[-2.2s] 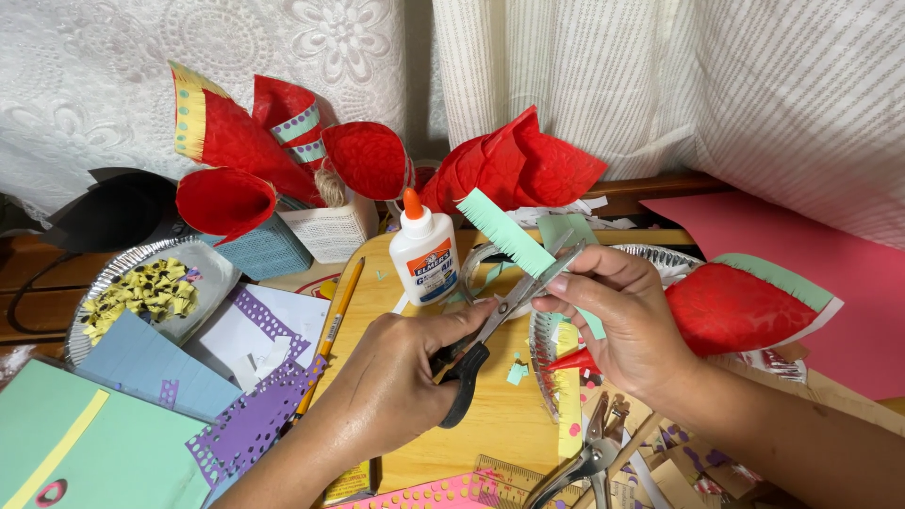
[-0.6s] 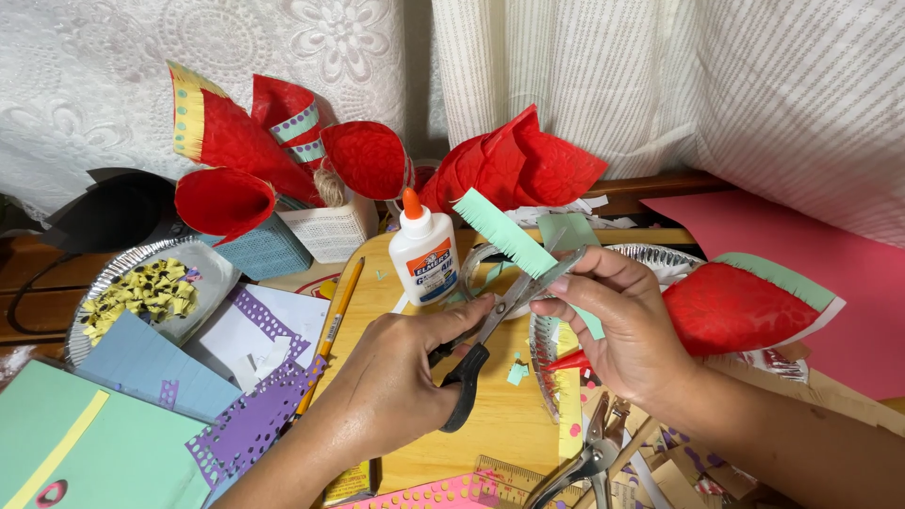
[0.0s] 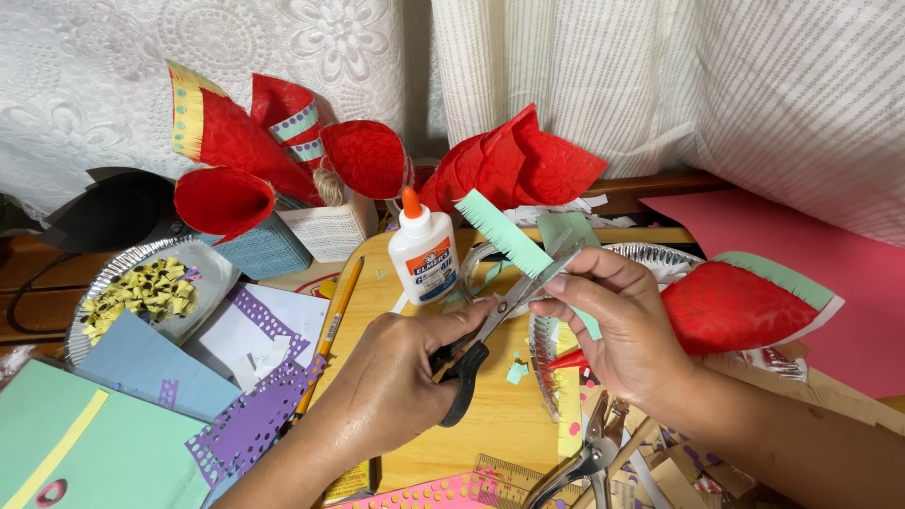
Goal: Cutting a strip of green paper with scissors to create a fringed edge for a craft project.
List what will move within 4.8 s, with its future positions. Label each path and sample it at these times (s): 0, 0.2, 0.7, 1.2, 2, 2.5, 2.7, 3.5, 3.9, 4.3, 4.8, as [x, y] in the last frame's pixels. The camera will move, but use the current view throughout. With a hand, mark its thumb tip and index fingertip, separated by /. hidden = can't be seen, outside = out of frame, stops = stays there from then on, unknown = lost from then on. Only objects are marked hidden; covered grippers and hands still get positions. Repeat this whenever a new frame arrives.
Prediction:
left hand: [443, 379]/[501, 298] [444, 382]/[500, 299] [450, 387]/[498, 295] [450, 390]/[500, 300] [450, 388]/[495, 297] [449, 383]/[497, 298] [447, 383]/[496, 298] [457, 385]/[498, 297] stops

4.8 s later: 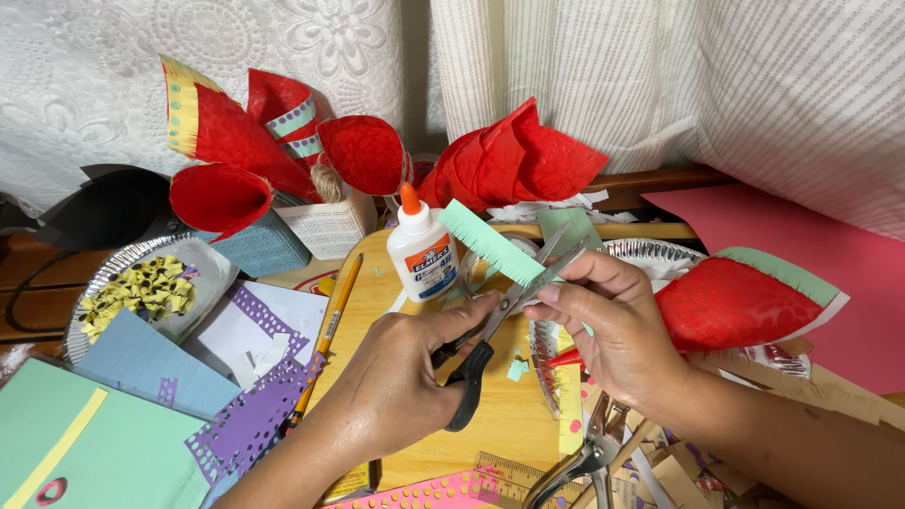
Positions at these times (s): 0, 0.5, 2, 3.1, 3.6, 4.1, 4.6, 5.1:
fringed green paper strip: [520, 267] [526, 257] [530, 254] stops
right hand: [545, 293]/[552, 291] [550, 287]/[553, 283] [558, 283]/[570, 270] [554, 283]/[563, 279] [558, 282]/[569, 271] [554, 282]/[559, 284] stops

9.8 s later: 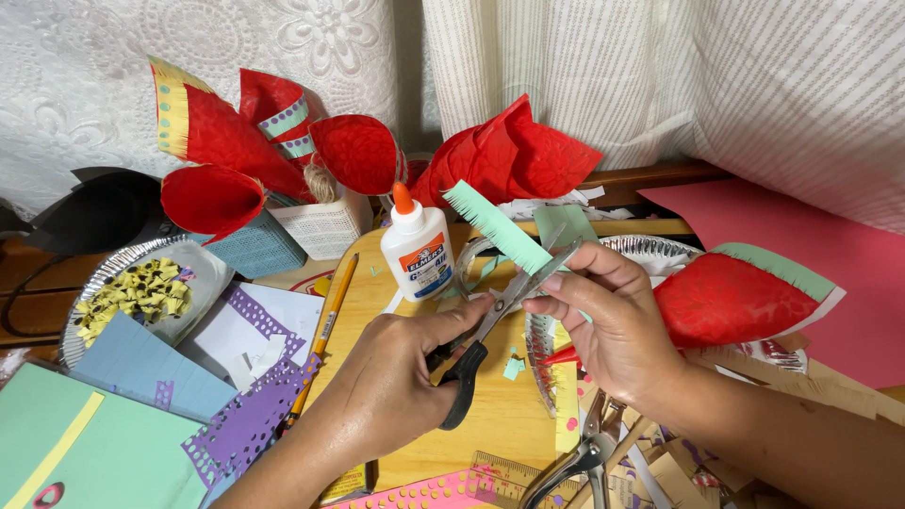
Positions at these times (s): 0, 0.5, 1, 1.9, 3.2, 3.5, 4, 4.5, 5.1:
black-handled scissors: [493, 311] [493, 312] [493, 311] [495, 312] [494, 312] [495, 312] [508, 332] [502, 324] [501, 321]
fringed green paper strip: [523, 250] [525, 250] [522, 247] [529, 251] [522, 249] [522, 248] [567, 293] [560, 220] [561, 215]
left hand: [445, 386]/[495, 295] [453, 387]/[493, 295] [443, 390]/[497, 298] [451, 389]/[495, 296] [450, 390]/[494, 296] [447, 390]/[498, 300] [458, 382]/[509, 317] [454, 392]/[494, 299] [452, 391]/[494, 296]
right hand: [547, 281]/[553, 284] [547, 280]/[550, 280] [548, 279]/[554, 281] [549, 279]/[552, 282] [548, 281]/[551, 286] [547, 282]/[556, 283] [602, 199]/[542, 184] [580, 225]/[569, 201] [577, 235]/[572, 195]

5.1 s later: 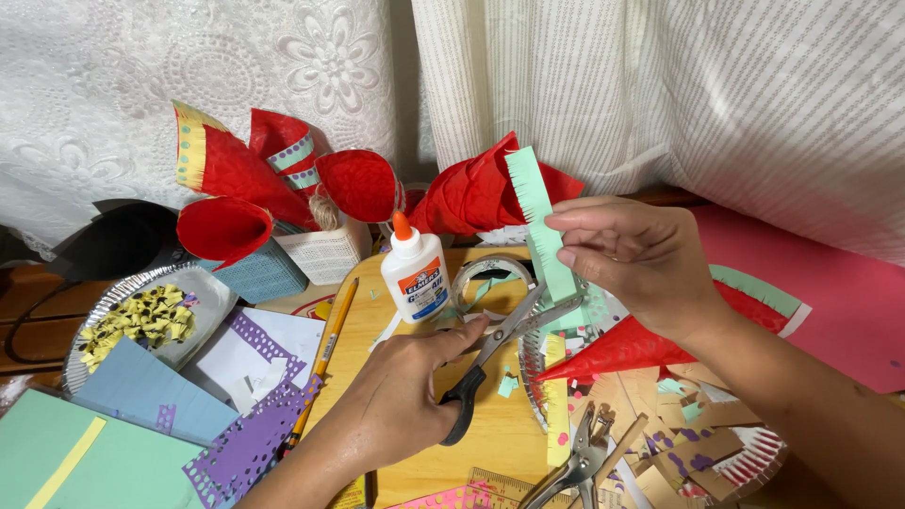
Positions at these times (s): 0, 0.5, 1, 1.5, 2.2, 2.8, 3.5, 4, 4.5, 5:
fringed green paper strip: [547, 240] [537, 249] [520, 266] [519, 274] [521, 281] [514, 285] [512, 277] [508, 282] stops
left hand: [450, 406]/[489, 316] [426, 404]/[479, 315] [431, 403]/[480, 313] [435, 405]/[481, 321] stops
right hand: [562, 259]/[556, 223] [557, 283]/[540, 230] [563, 308]/[518, 244] [572, 317]/[513, 266] [563, 326]/[511, 258] [546, 331]/[506, 264] [551, 322]/[517, 283] [543, 321]/[510, 290] stops

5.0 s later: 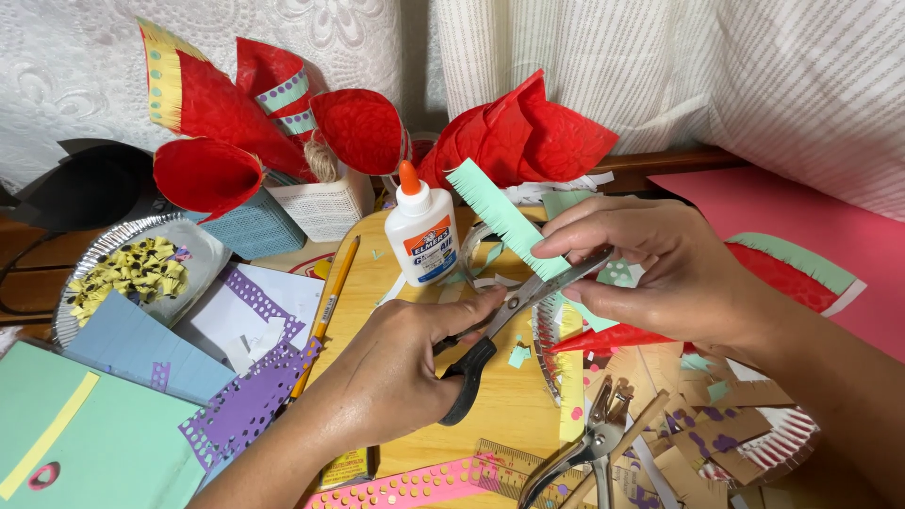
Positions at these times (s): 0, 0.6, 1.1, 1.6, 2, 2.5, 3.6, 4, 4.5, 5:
right hand: [566, 290]/[540, 255] [571, 285]/[549, 243] [568, 289]/[546, 248] [565, 288]/[546, 249] [575, 287]/[546, 245] [571, 287]/[544, 248] [567, 287]/[545, 249] [581, 286]/[546, 246] stops

